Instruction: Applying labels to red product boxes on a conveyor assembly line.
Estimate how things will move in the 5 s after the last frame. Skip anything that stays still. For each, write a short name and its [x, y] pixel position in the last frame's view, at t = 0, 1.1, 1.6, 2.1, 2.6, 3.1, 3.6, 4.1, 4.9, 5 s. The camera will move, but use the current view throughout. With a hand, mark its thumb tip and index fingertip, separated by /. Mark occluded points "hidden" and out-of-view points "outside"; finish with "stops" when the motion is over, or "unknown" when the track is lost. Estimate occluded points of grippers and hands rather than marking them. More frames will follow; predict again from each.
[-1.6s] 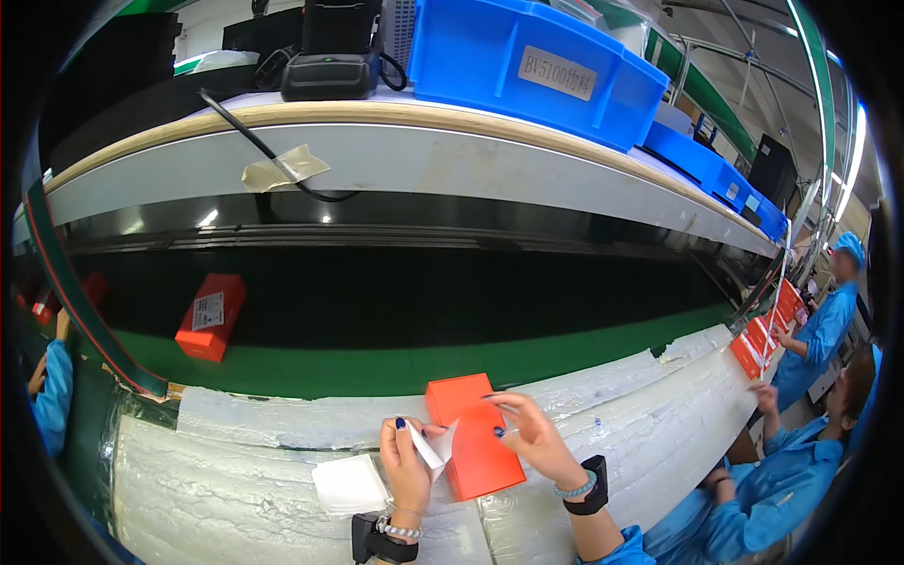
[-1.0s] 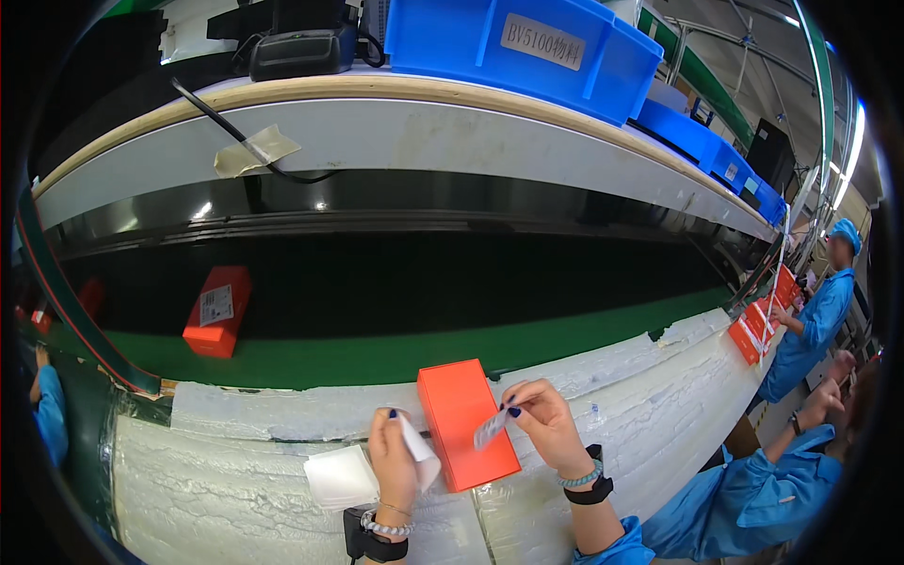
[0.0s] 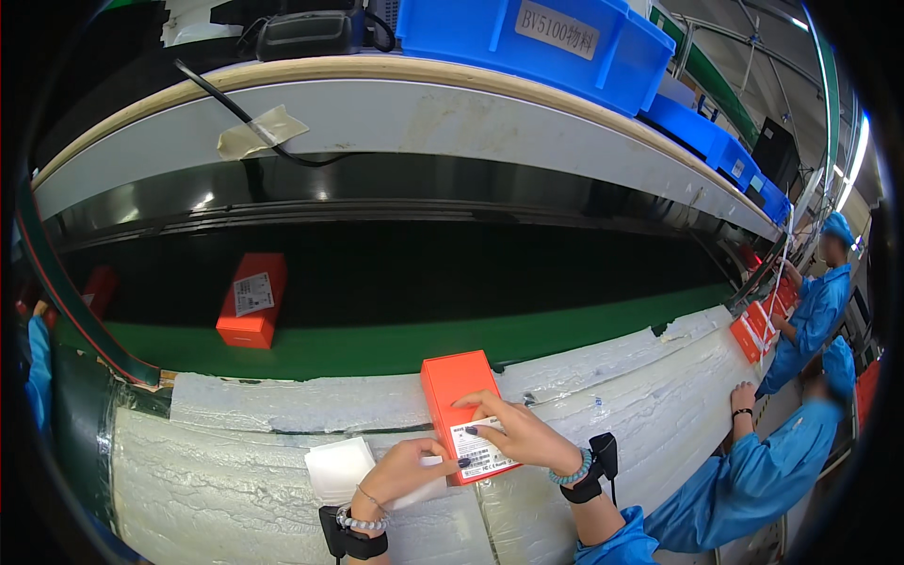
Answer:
red product box: [469, 417] [449, 438] [623, 389] [743, 412] stops
red product box: [253, 299] [253, 299] [253, 299] [253, 299] [355, 294] [441, 420] [455, 426] stops
white barcode label: [482, 448] hidden [639, 405] [680, 396] [680, 396] hidden hidden hidden hidden hidden
white barcode label: [253, 294] [253, 294] [253, 294] [253, 294] [352, 297] [434, 449] [436, 462] [415, 464] [471, 447] [475, 459]
left hand: [457, 465]/[448, 466] [409, 421]/[404, 436] [366, 410]/[361, 412] [439, 414]/[432, 415] [429, 415]/[424, 415] [397, 400]/[410, 411] [418, 416]/[414, 422] [415, 415]/[418, 409] [342, 423]/[341, 433] [351, 430]/[349, 443]
right hand: [477, 428]/[460, 405] [458, 424]/[449, 394] [581, 387]/[579, 371] [386, 351]/[392, 308] [348, 328]/[377, 317] [445, 472]/[462, 416] [468, 459]/[447, 429] [428, 425]/[399, 394] [485, 422]/[457, 385] [475, 433]/[445, 397]

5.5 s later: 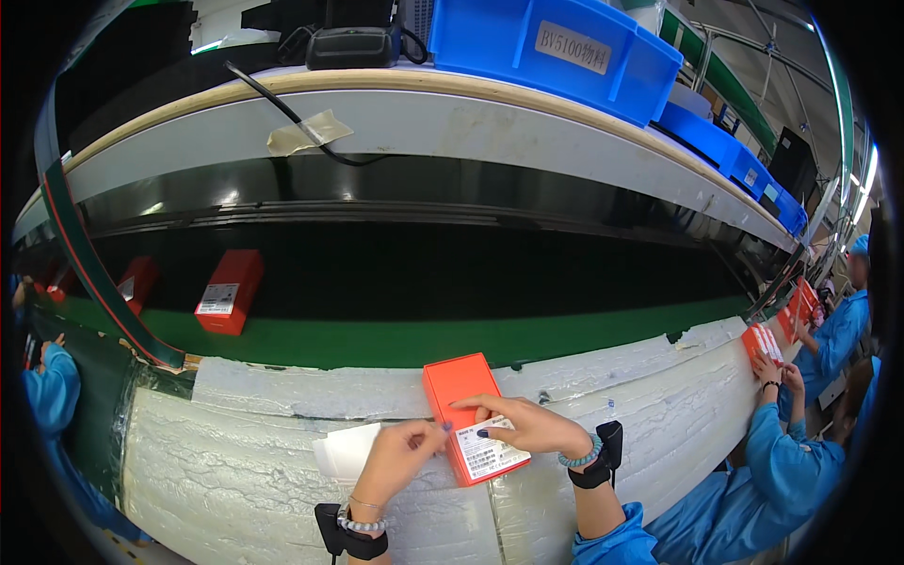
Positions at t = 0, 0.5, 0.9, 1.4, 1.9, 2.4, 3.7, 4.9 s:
red product box: [472, 418] [472, 418] [472, 418] [466, 415] [663, 381] stops
red product box: [230, 291] [230, 291] [230, 291] [230, 291] [230, 291] [230, 291] [230, 291] [423, 290]
white barcode label: [492, 446] [489, 447] [488, 449] [597, 424] [668, 397] hidden hidden hidden
white barcode label: [218, 298] [218, 298] [218, 298] [218, 298] [218, 298] [218, 298] [218, 298] [423, 294]
left hand: [440, 434]/[436, 446] [459, 477]/[453, 478] [460, 478]/[452, 479] [462, 476]/[457, 473] [463, 458]/[456, 457] [283, 402]/[291, 429] [333, 425]/[341, 461] [407, 401]/[416, 422]
right hand: [486, 436]/[456, 403] [487, 436]/[457, 405] [485, 435]/[454, 408] [447, 440]/[438, 416] [572, 387]/[564, 367] [411, 436]/[411, 432] [386, 446]/[394, 452] [391, 320]/[421, 310]

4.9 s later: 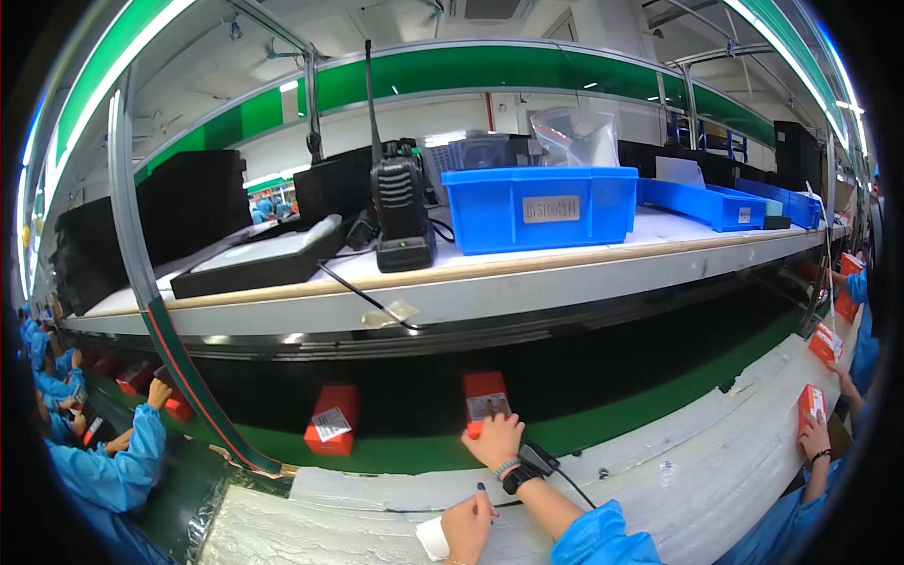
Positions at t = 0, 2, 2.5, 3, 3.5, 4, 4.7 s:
red product box: [487, 404] [539, 493] stops
white barcode label: [487, 407] [470, 496] [505, 452] [515, 468] [521, 479] [519, 483] hidden
left hand: [483, 492]/[492, 509] [508, 510]/[514, 503] [464, 499]/[476, 496] [520, 522]/[516, 537] [533, 540]/[525, 543] [534, 541]/[525, 544] [447, 505]/[444, 509]
right hand: [465, 432]/[491, 421] [523, 514]/[506, 488] [572, 477]/[578, 463] [566, 494]/[556, 462] [562, 499]/[546, 473] [559, 499]/[544, 479] [523, 512]/[515, 495]

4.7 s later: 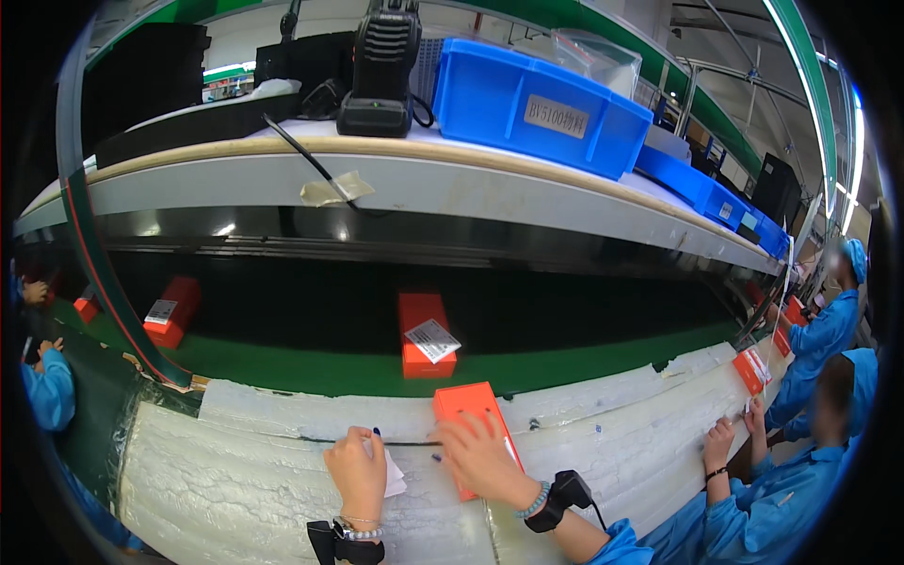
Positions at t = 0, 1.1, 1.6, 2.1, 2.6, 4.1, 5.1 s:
red product box: [476, 438] [733, 425] [733, 425] [733, 425] [733, 425] hidden hidden
red product box: [427, 335] [466, 333] [477, 445] stops
white barcode label: [432, 340] [474, 338] [487, 452] [480, 451] [472, 444] [500, 468] [493, 457]
left hand: [374, 436]/[370, 439] [427, 439]/[420, 439] [438, 448]/[432, 449] [449, 454]/[443, 451] [435, 441]/[444, 441] [465, 500]/[457, 502] [443, 460]/[444, 475]
right hand: [455, 453]/[448, 433] [450, 367]/[473, 342] [463, 503]/[486, 460] [485, 476]/[466, 447] [461, 460]/[434, 436] [496, 466]/[473, 439] [466, 477]/[460, 443]

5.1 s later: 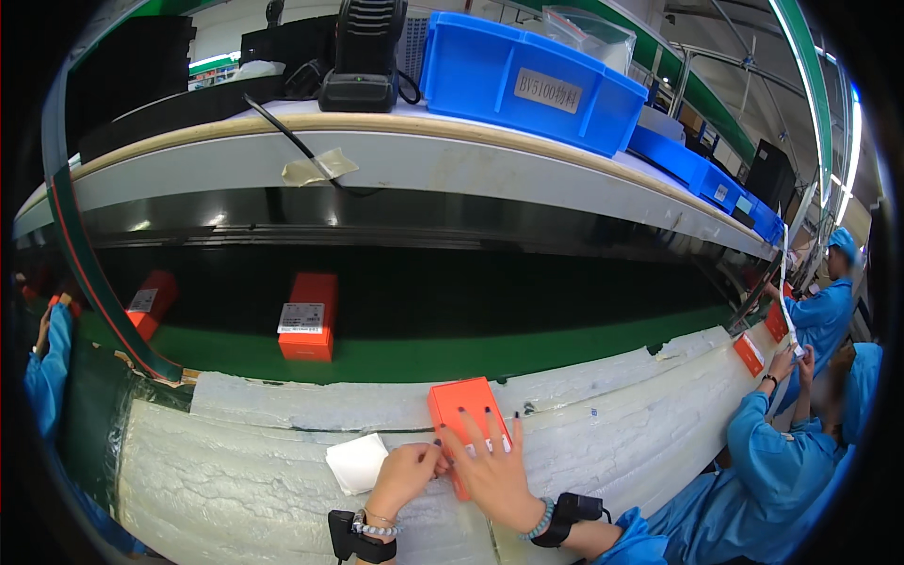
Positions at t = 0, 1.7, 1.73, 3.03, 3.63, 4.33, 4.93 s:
red product box: [470, 435] [659, 394] stops
red product box: [307, 316] [421, 391] [427, 397] [452, 428] stops
white barcode label: [487, 446] [673, 406] stops
white barcode label: [301, 318] [427, 399] [435, 409] [476, 437] [469, 455] stops
left hand: [438, 448]/[440, 463] [407, 420]/[404, 425] [408, 422]/[405, 427] [356, 415]/[367, 423] [427, 450]/[421, 460] [450, 482]/[441, 482] [452, 481]/[440, 482]
right hand: [462, 465]/[455, 431] [425, 432]/[440, 387] [435, 446]/[451, 401] [495, 426]/[489, 388] [470, 443]/[440, 413] [468, 444]/[440, 416] [471, 443]/[446, 421]

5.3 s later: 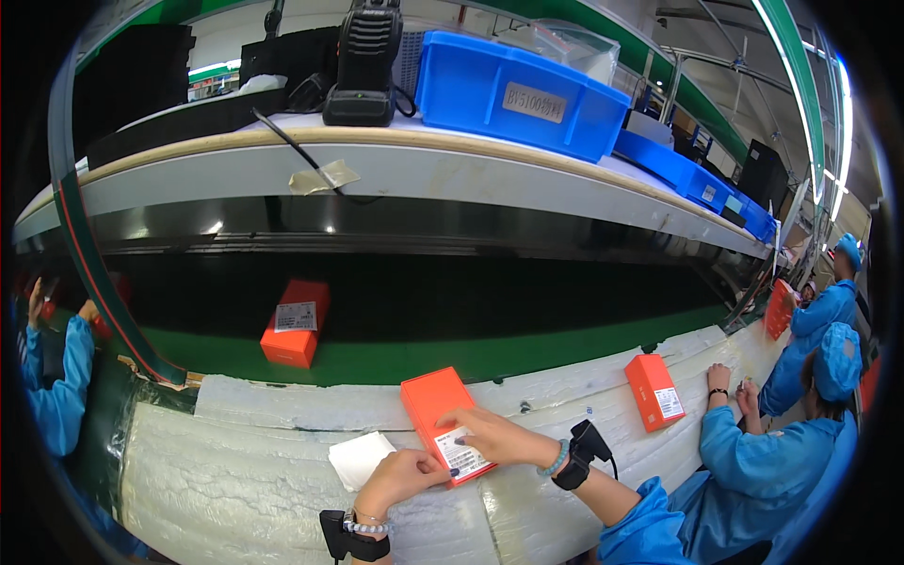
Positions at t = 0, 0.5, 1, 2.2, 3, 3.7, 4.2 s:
red product box: [448, 425] [446, 421] [470, 423] [604, 393] stops
red product box: [295, 323] [295, 323] [295, 323] [295, 323] [295, 323] [434, 326] [446, 378]
white barcode label: [463, 452] [464, 449] [514, 443] [623, 406] stops
white barcode label: [295, 316] [295, 316] [295, 316] [295, 316] [295, 316] [435, 320] [449, 377]
left hand: [449, 475]/[437, 478] [417, 447]/[419, 454] [380, 399]/[385, 403] [401, 411]/[394, 393] [416, 422]/[415, 415] [431, 432]/[427, 426] [421, 423]/[424, 425]
right hand: [463, 443]/[440, 421] [463, 388]/[463, 365] [435, 440]/[428, 435] [461, 468]/[462, 445] [443, 448]/[439, 422] [416, 363]/[444, 329] [445, 423]/[465, 382]

